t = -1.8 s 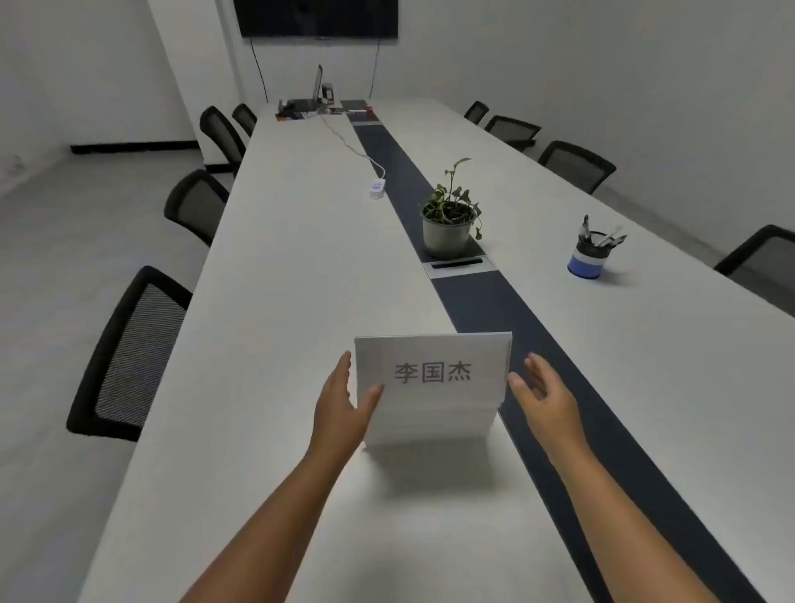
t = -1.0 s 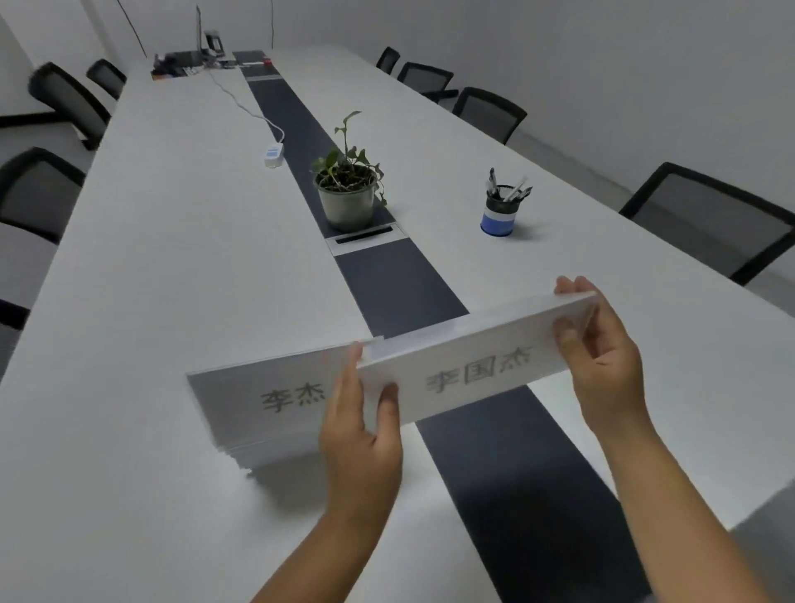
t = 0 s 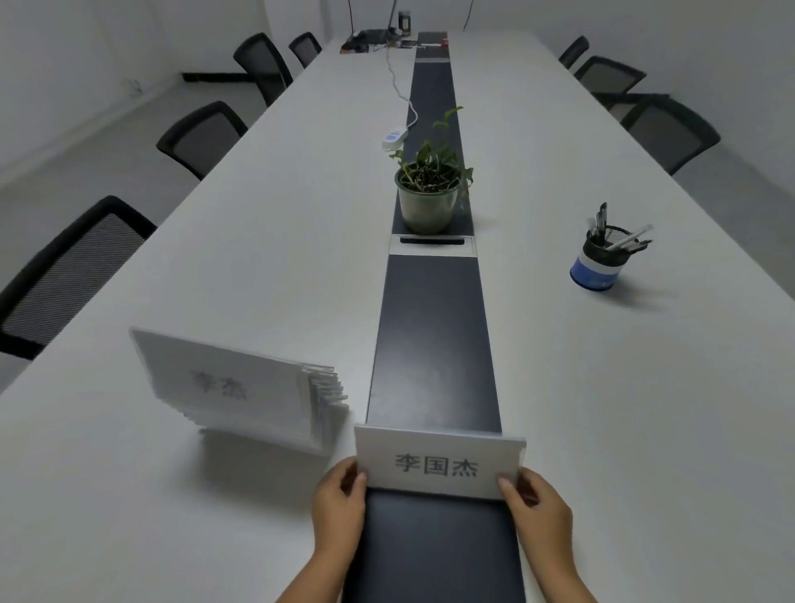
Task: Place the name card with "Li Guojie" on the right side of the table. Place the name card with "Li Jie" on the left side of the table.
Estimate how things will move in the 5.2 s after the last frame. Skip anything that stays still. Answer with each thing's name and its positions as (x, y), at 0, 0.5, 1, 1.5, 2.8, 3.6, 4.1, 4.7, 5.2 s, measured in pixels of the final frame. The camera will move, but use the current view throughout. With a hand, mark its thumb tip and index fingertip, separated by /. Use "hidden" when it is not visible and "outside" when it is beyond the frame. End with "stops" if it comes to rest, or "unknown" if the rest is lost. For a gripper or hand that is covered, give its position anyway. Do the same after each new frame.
name card reading 李国杰 (Li Guojie): (437, 464) (436, 454) (439, 458) (428, 461) (444, 454) (444, 434) stops
name card reading 李杰 (Li Jie): (221, 384) (221, 384) (221, 384) (221, 384) (235, 385) (220, 386) outside hidden hidden
stack of white name cards: (246, 398) (246, 398) (246, 398) (246, 398) (247, 401) (236, 402) outside hidden hidden
left hand: (364, 476)/(372, 461) (366, 471)/(371, 458) (367, 474)/(371, 457) (194, 444)/(157, 411) (191, 401)/(170, 357) (135, 383)/(184, 348) outside/(140, 479) unknown
right hand: (498, 481)/(502, 471) (499, 473)/(501, 467) (500, 481)/(504, 474) (299, 475)/(359, 387) (348, 443)/(355, 427) (248, 408)/(311, 370) outside unknown

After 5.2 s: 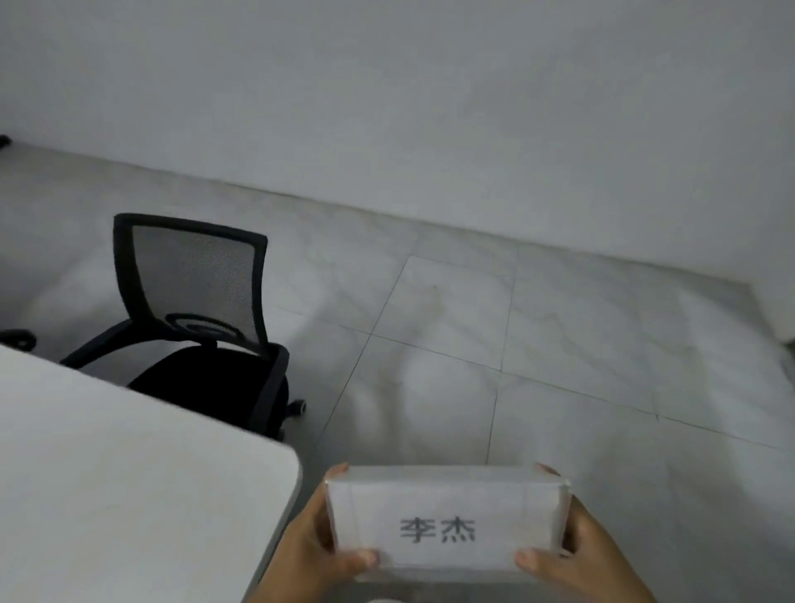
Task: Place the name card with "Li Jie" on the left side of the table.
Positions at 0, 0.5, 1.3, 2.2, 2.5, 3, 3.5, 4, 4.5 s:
name card reading 李杰 (Li Jie): (445, 527) (444, 235) (309, 129) (102, 132) (7, 155) outside outside outside outside
stack of white name cards: (447, 522) (443, 289) (322, 188) (140, 212) (69, 243) outside outside outside outside
left hand: (380, 578)/(348, 469) (429, 248)/(395, 238) (304, 147)/(275, 148) (121, 145)/(81, 155) (43, 182)/outside outside outside outside outside
right hand: (522, 595)/(525, 472) (490, 245)/(477, 227) (332, 114)/(318, 120) (118, 121)/(87, 131) (24, 134)/outside outside outside outside outside

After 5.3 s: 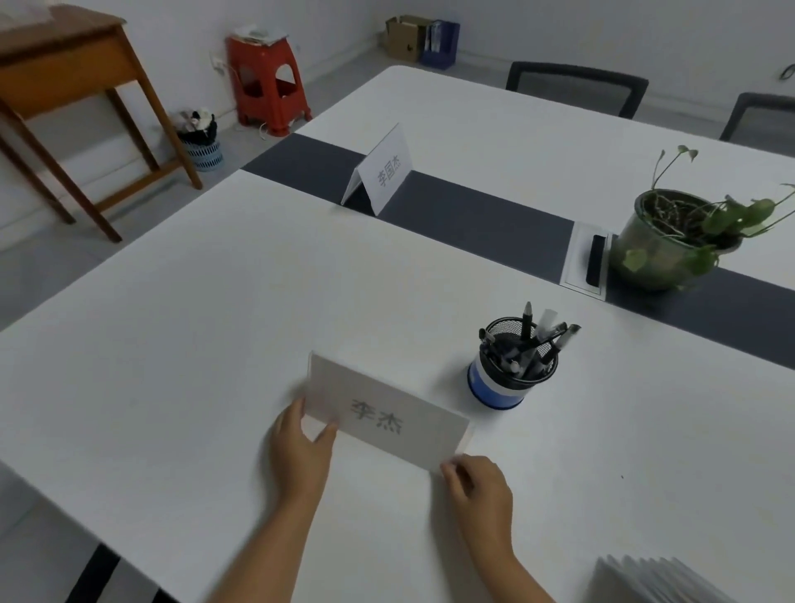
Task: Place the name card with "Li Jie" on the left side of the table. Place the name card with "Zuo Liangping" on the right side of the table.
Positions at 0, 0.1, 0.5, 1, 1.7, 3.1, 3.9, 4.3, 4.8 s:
name card reading 李杰 (Li Jie): (381, 414) (382, 401) (382, 383) stops
left hand: (336, 421)/(305, 394) (336, 411)/(304, 387) (338, 394)/(305, 371) (339, 393)/(304, 371) (345, 445)/(325, 434) outside outside outside outside
right hand: (446, 467)/(443, 470) (443, 448)/(441, 453) (438, 433)/(438, 443) (439, 429)/(436, 432) (434, 456)/(448, 430) outside outside outside outside

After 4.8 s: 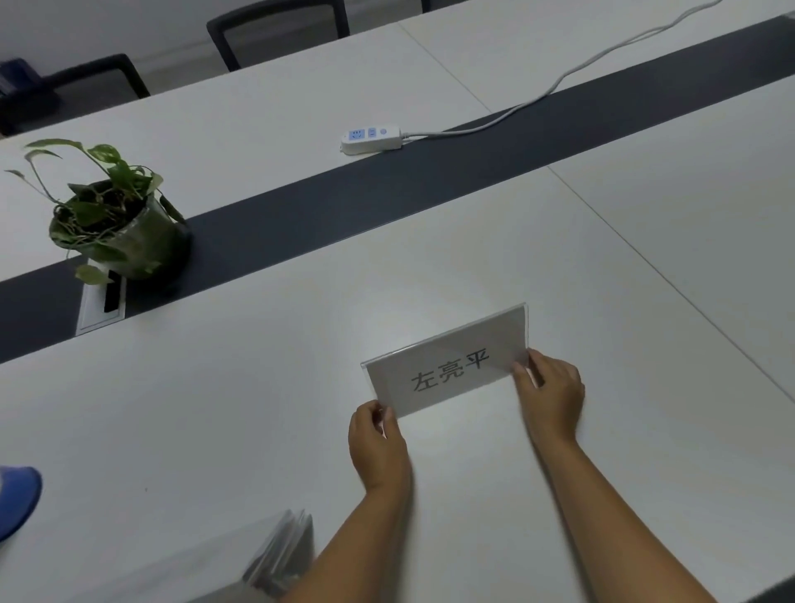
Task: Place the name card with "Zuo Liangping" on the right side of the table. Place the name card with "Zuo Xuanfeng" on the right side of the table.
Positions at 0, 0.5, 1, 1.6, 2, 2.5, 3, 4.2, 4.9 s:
name card reading 左亮平 (Zuo Liangping): (450, 364) (444, 354) (447, 337) (457, 327) stops
name card reading 左铉封 (Zuo Xuanfeng): (193, 578) (193, 578) (193, 578) (193, 578) (193, 578) outside outside outside outside
stack of white name cards: (224, 569) (224, 569) (224, 569) (224, 569) (224, 569) outside outside outside outside
left hand: (385, 409)/(386, 404) (385, 402)/(386, 397) (392, 383)/(394, 380) (390, 385)/(362, 367) (117, 506)/(118, 476) outside outside outside outside
right hand: (515, 369)/(524, 356) (510, 352)/(519, 336) (511, 337)/(520, 329) (517, 373)/(534, 354) (366, 515)/(365, 477) outside/(239, 565) outside unknown

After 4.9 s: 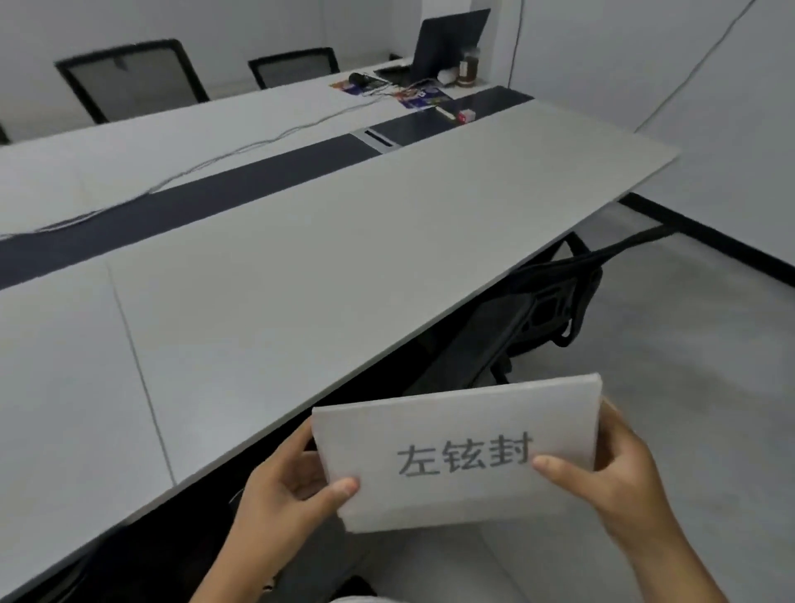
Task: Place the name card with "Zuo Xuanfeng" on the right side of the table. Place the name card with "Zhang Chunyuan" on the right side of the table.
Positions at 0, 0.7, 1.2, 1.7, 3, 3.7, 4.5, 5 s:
name card reading 左铉封 (Zuo Xuanfeng): (462, 454) (218, 300) (156, 299) (231, 188) (303, 246) stops
name card reading 张春源 (Zhang Chunyuan): hidden hidden hidden (156, 328) (156, 328) (156, 328) (156, 328) (176, 324)
stack of white name cards: (462, 470) (247, 331) (194, 339) (166, 345) (166, 345) (166, 345) (166, 345) (190, 338)
left hand: (367, 481)/(340, 418) (187, 332)/(164, 308) (108, 312)/(90, 313) (193, 209)/(162, 189) (276, 276)/(275, 276) (272, 276)/(274, 276) (257, 321)/(249, 299) (139, 340)/(104, 326)
right hand: (533, 485)/(544, 394) (265, 295)/(266, 252) (199, 292)/(209, 253) (270, 176)/(281, 157) (346, 253)/(349, 245) (344, 254)/(348, 248) (330, 270)/(329, 265) (210, 295)/(227, 271)

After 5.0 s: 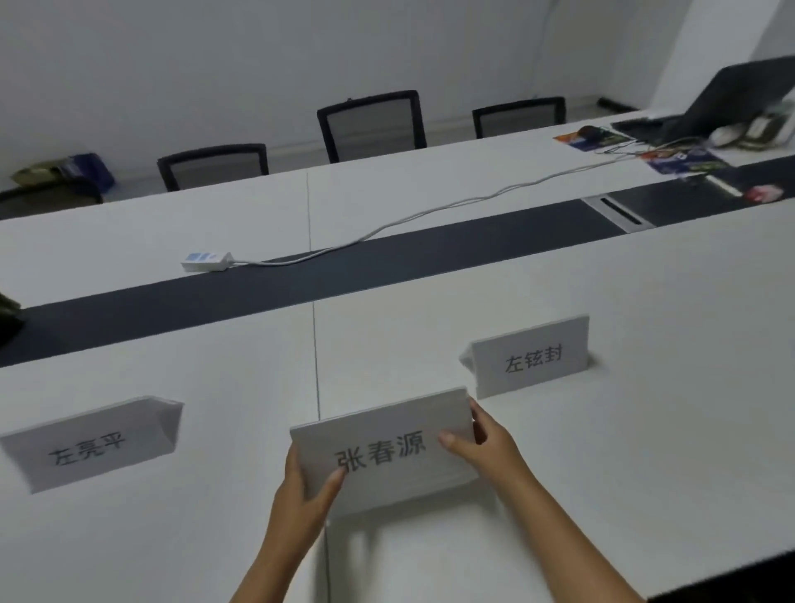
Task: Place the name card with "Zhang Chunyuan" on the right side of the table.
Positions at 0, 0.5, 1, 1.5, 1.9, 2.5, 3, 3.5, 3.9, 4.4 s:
name card reading 张春源 (Zhang Chunyuan): (383, 450) outside hidden hidden hidden outside outside outside outside outside
stack of white name cards: (388, 463) outside hidden hidden hidden outside outside outside outside outside
left hand: (345, 471)/(314, 433) outside/(513, 525) unknown
right hand: (434, 437)/(452, 394) outside unknown

